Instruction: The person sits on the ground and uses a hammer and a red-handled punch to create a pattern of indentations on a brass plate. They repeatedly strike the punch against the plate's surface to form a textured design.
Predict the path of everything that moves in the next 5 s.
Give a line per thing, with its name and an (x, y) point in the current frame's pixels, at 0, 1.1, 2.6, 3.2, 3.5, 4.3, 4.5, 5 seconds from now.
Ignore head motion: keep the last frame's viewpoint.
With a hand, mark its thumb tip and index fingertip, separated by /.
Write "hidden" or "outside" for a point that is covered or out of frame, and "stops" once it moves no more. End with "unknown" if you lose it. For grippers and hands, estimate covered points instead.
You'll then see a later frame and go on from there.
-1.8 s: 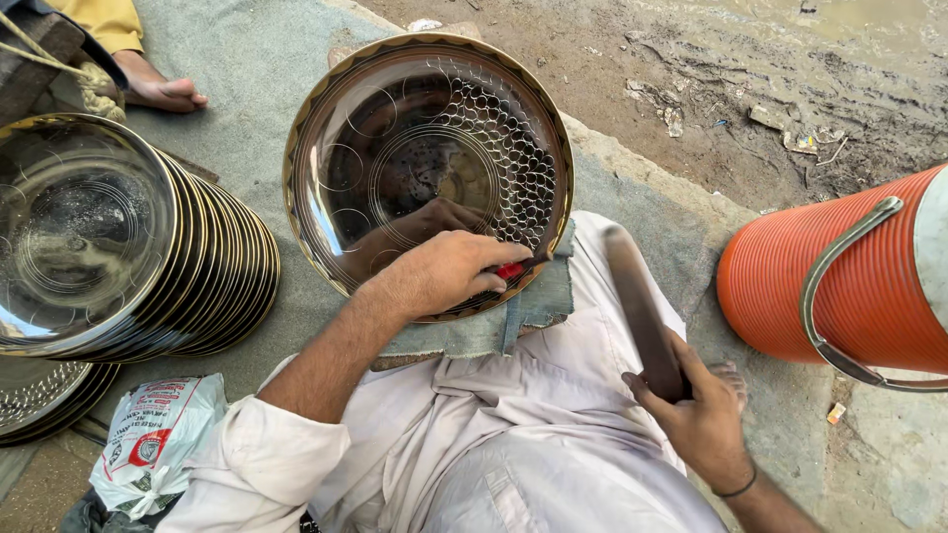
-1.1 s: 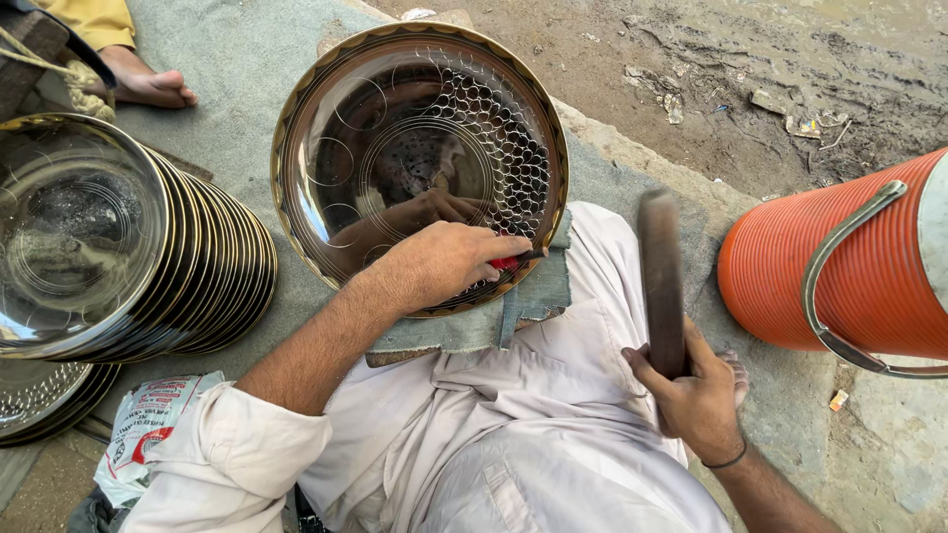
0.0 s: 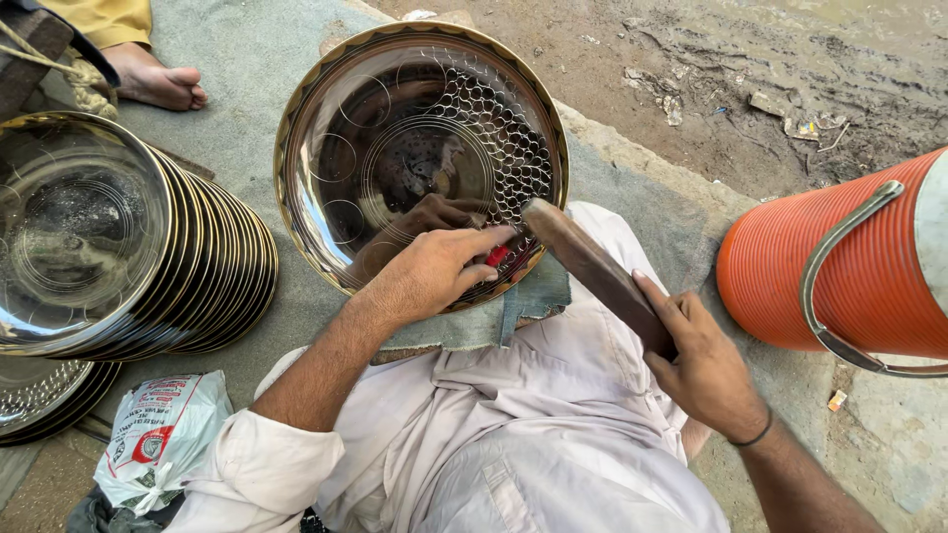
long wooden mallet bar: (610, 287) (575, 178) (609, 199) (465, 163) (569, 174) (643, 296) (670, 289) (593, 172)
red-handled metal punch: (501, 252) (451, 233) (471, 232) (422, 242) (434, 228) (496, 241) (502, 249) (455, 223)
left hand: (496, 275)/(510, 229) (466, 251)/(447, 207) (473, 258)/(472, 206) (444, 247)/(411, 224) (454, 240)/(427, 207) (490, 265)/(517, 218) (491, 264)/(523, 234) (462, 245)/(451, 198)
right hand: (652, 366)/(648, 287) (608, 198)/(544, 157) (653, 276)/(629, 194) (535, 196)/(461, 134) (559, 174)/(471, 142) (639, 358)/(669, 290) (636, 347)/(680, 282) (630, 239)/(603, 169)

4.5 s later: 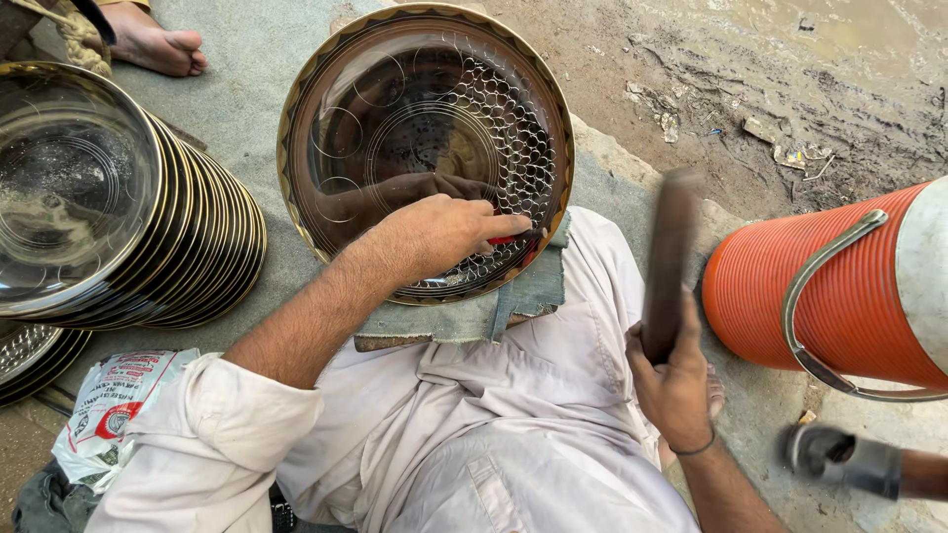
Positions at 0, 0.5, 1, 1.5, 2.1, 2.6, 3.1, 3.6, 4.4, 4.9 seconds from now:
long wooden mallet bar: (665, 289) (599, 166) (573, 140) (579, 184) (534, 173) (607, 156) (638, 241) (629, 308) (598, 163) (540, 152)
red-handled metal punch: (504, 238) (459, 209) (420, 199) (448, 192) (447, 191) (462, 182) (494, 198) (502, 206) (466, 185) (435, 202)
left hand: (492, 252)/(526, 224) (464, 231)/(457, 183) (443, 213)/(417, 174) (468, 210)/(440, 163) (464, 206)/(443, 160) (474, 200)/(459, 150) (495, 213)/(516, 168) (494, 219)/(522, 192) (474, 204)/(469, 152) (453, 209)/(428, 175)
right hand: (628, 345)/(675, 282) (631, 236)/(611, 163) (565, 215)/(607, 138) (610, 223)/(575, 150) (543, 243)/(561, 162) (640, 195)/(600, 122) (637, 300)/(665, 216) (615, 345)/(655, 294) (632, 226)/(615, 148) (586, 180)/(519, 110)

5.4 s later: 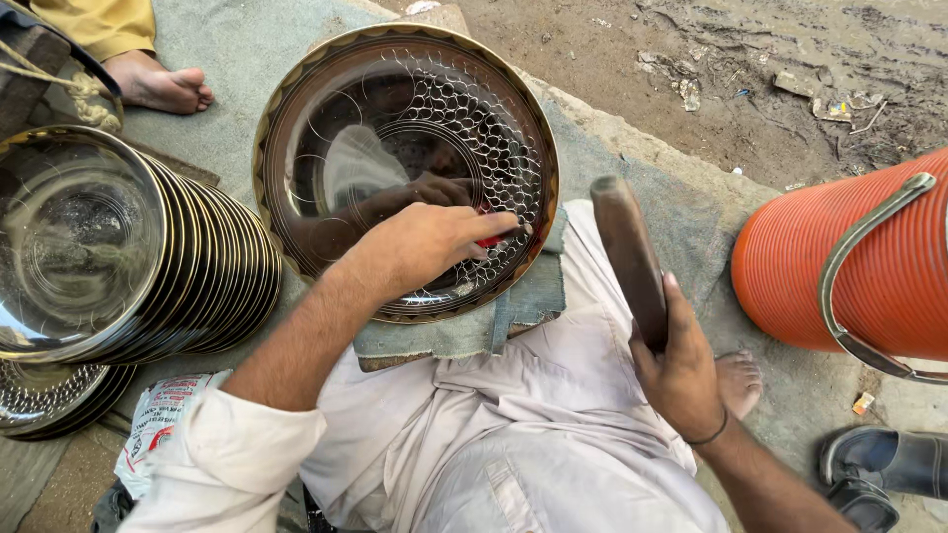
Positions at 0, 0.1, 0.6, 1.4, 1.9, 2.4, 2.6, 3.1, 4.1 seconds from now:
long wooden mallet bar: (637, 281) (614, 295) (620, 273) (565, 163) (493, 131) (617, 233) (652, 251) (586, 211) (606, 181)
red-handled metal punch: (492, 238) (501, 247) (479, 216) (426, 218) (428, 225) (485, 220) (472, 214) (463, 218) (383, 246)
left hand: (484, 253)/(516, 216) (483, 252)/(522, 231) (471, 238)/(491, 190) (442, 227)/(409, 190) (451, 233)/(413, 199) (486, 233)/(495, 188) (480, 231)/(483, 180) (471, 234)/(465, 185) (409, 249)/(370, 218)
right hand: (636, 343)/(650, 278) (637, 354)/(654, 299) (635, 328)/(661, 263) (582, 175)/(503, 135) (566, 158)/(480, 85) (661, 284)/(645, 209) (667, 310)/(682, 232) (632, 239)/(612, 170) (570, 249)/(601, 196)

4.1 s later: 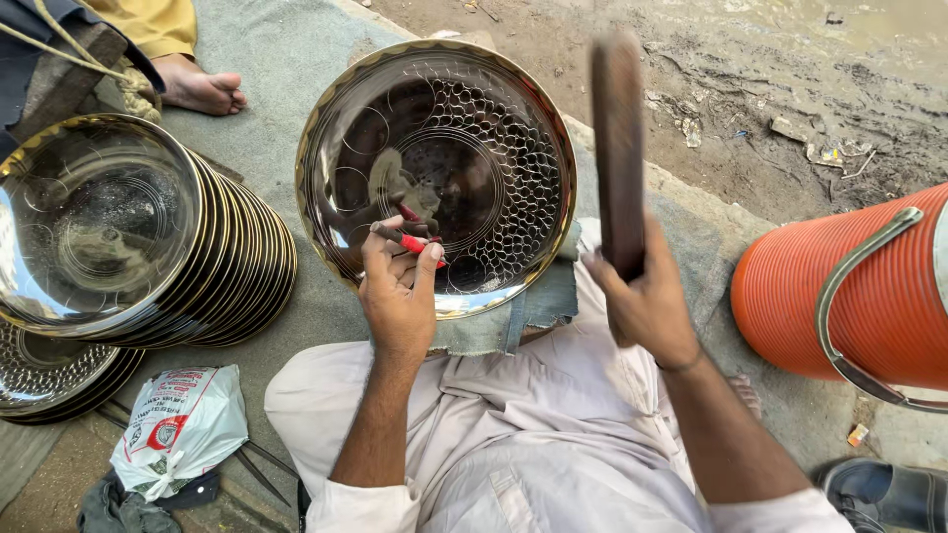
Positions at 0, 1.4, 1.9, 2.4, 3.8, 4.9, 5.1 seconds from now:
long wooden mallet bar: (622, 200) (536, 191) (613, 291) (493, 143) (671, 278) (641, 280) (613, 204)
red-handled metal punch: (410, 243) (464, 237) (502, 257) (441, 245) (508, 252) (496, 245) (470, 233)
left hand: (434, 248)/(400, 215) (477, 249)/(458, 208) (496, 276)/(512, 240) (462, 255)/(438, 222) (508, 274)/(521, 233) (488, 261)/(512, 223) (477, 248)/(474, 201)
right hand: (584, 261)/(616, 214) (592, 237)/(537, 163) (627, 333)/(633, 273) (547, 191)/(471, 123) (650, 318)/(692, 251) (653, 318)/(665, 260) (652, 256)/(641, 185)

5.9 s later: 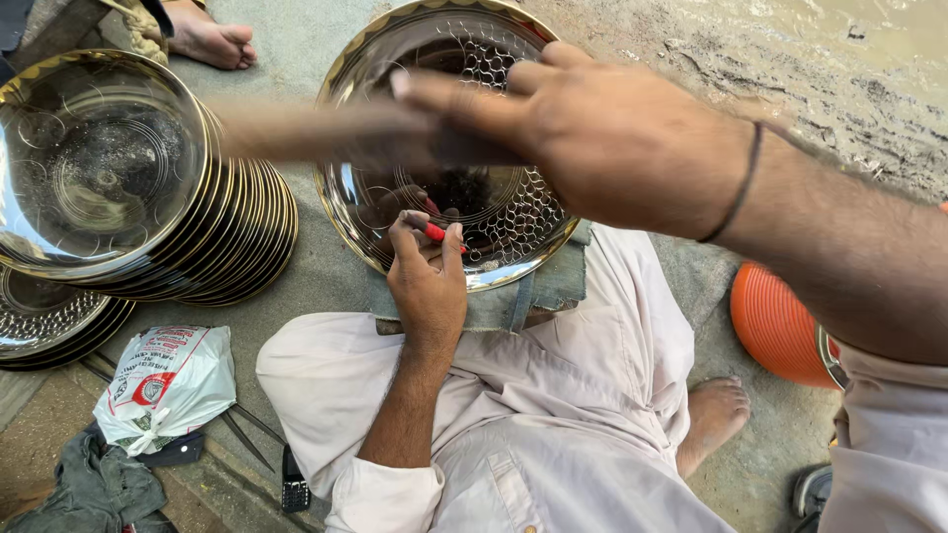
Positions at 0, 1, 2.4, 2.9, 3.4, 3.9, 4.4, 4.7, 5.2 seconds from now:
long wooden mallet bar: (496, 136) (589, 131) (509, 121) (737, 148) (640, 282) (675, 300) (661, 268) (655, 280) (657, 294)
red-handled metal punch: (432, 231) (466, 197) (457, 203) (499, 204) (532, 230) (533, 230) (517, 219) (511, 226) (514, 242)
left hand: (456, 229)/(430, 219) (484, 212)/(467, 180) (479, 218)/(459, 190) (510, 225)/(498, 175) (522, 249)/(554, 215) (522, 244)/(559, 216) (514, 241)/(541, 197) (503, 249)/(536, 207) (492, 242)/(542, 223)
right hand: (508, 173)/(413, 88) (579, 151)/(494, 107) (536, 142)/(446, 92) (673, 211)/(729, 123) (661, 328)/(694, 259) (654, 348)/(700, 291) (649, 314)/(684, 247) (649, 336)/(683, 263) (640, 323)/(673, 275)

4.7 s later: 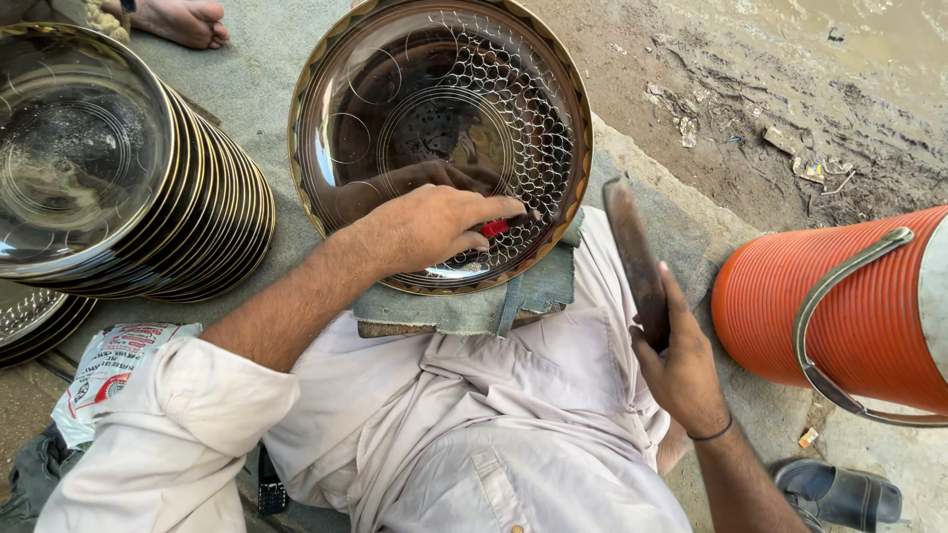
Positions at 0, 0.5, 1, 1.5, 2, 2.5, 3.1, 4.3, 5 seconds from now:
long wooden mallet bar: (641, 281) (643, 295) (554, 139) (604, 167) (678, 205) (658, 313) (641, 105) (669, 238) (496, 134)
red-handled metal punch: (498, 227) (500, 242) (431, 207) (410, 233) (463, 228) (451, 194) (447, 192) (463, 193) (408, 208)
left hand: (489, 250)/(523, 207) (477, 241)/(529, 223) (447, 224)/(420, 177) (431, 239)/(397, 218) (470, 245)/(475, 194) (457, 220)/(460, 167) (459, 215)/(442, 164) (465, 214)/(468, 163) (429, 222)/(394, 189)
right hand: (634, 337)/(670, 264) (625, 323)/(659, 277) (605, 191)/(552, 123) (555, 169)/(465, 137) (607, 297)/(634, 246) (613, 358)/(644, 335) (591, 226)/(629, 140) (624, 302)/(679, 233) (573, 212)/(513, 116)

